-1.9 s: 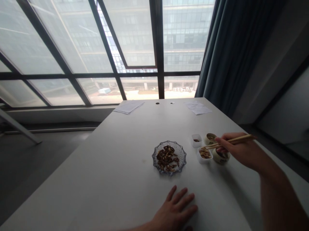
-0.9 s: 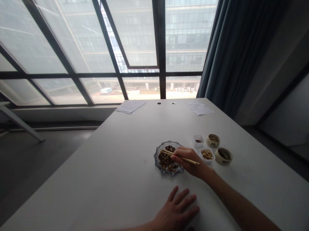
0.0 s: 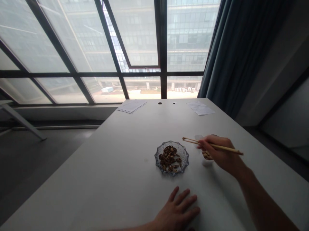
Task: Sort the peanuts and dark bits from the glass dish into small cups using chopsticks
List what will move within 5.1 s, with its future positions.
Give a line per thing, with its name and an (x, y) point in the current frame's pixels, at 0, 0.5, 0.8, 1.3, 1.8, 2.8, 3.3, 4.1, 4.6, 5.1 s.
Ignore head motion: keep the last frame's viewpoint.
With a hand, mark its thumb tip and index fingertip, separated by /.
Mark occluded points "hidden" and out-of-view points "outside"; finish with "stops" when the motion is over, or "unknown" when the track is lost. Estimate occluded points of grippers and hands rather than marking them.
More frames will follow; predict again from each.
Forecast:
pair of wooden chopsticks: (212, 146) (233, 148) (233, 146) (197, 153) (186, 156) (242, 133) (226, 137) (184, 157) (184, 157) (187, 156)
right hand: (199, 142)/(200, 149) (219, 143)/(226, 155) (220, 141)/(223, 151) (186, 149)/(188, 157) (178, 154)/(180, 160) (229, 127)/(231, 133) (215, 129)/(214, 135) (176, 153)/(179, 162) (177, 152)/(179, 162) (179, 153)/(182, 161)

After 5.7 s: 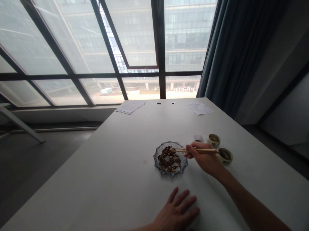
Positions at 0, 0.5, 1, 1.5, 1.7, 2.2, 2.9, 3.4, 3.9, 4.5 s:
pair of wooden chopsticks: (195, 151) (240, 131) (232, 134) (190, 155) (187, 156) (186, 156) (239, 131) (225, 134) (192, 152) (197, 148)
right hand: (186, 144)/(187, 153) (227, 125)/(229, 131) (218, 127)/(218, 132) (180, 153)/(182, 160) (179, 154)/(181, 161) (178, 153)/(182, 162) (227, 123)/(229, 129) (213, 128)/(213, 134) (184, 149)/(185, 155) (189, 144)/(191, 152)

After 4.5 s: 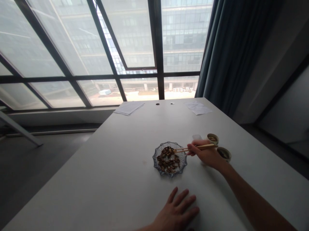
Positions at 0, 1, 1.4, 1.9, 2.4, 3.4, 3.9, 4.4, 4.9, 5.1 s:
pair of wooden chopsticks: (196, 148) (198, 145) (186, 155) (197, 147) (234, 131) (186, 152) (186, 152) (237, 131) (234, 131) (229, 131)
right hand: (188, 144)/(190, 151) (189, 141)/(189, 146) (178, 152)/(179, 159) (189, 141)/(190, 149) (222, 124)/(224, 131) (180, 147)/(181, 155) (180, 147)/(181, 155) (223, 122)/(224, 130) (221, 126)/(223, 129) (216, 127)/(217, 129)

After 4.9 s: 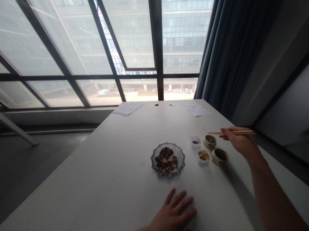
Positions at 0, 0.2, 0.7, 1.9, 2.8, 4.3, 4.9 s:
pair of wooden chopsticks: (232, 133) (227, 133) (207, 143) (193, 149) (216, 139) (195, 168) (186, 164)
left hand: (191, 229)/(194, 212) (191, 229)/(194, 212) (192, 230)/(195, 213) (191, 230)/(194, 213) (192, 229)/(194, 211) (192, 227)/(195, 211) (191, 219)/(194, 212)
right hand: (219, 128)/(221, 131) (215, 129)/(215, 131) (198, 137)/(196, 142) (188, 143)/(187, 150) (208, 132)/(207, 137) (195, 164)/(189, 164) (184, 162)/(179, 162)

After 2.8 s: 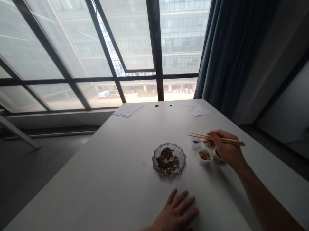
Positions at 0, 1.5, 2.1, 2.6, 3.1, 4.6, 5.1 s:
pair of wooden chopsticks: (216, 139) (196, 168) (187, 164) (203, 164) (219, 160) (216, 158) (210, 160)
left hand: (194, 229)/(196, 211) (194, 226)/(197, 210) (193, 218)/(197, 212) (192, 219)/(197, 213) (194, 228)/(198, 213) outside/(198, 213) outside/(198, 213)
right hand: (208, 131)/(207, 136) (196, 164)/(190, 163) (185, 162)/(180, 162) (203, 160)/(198, 158) (218, 154)/(212, 152) (217, 154)/(212, 152) (211, 157)/(205, 155)

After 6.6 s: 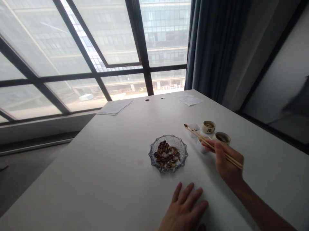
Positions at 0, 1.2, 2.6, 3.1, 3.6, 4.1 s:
pair of wooden chopsticks: (213, 147) (195, 159) (219, 143) (197, 158) (196, 161) (206, 154)
right hand: (214, 143)/(206, 141) (195, 157)/(189, 157) (220, 137)/(213, 137) (200, 152)/(192, 155) (194, 158)/(188, 164) (208, 149)/(200, 150)

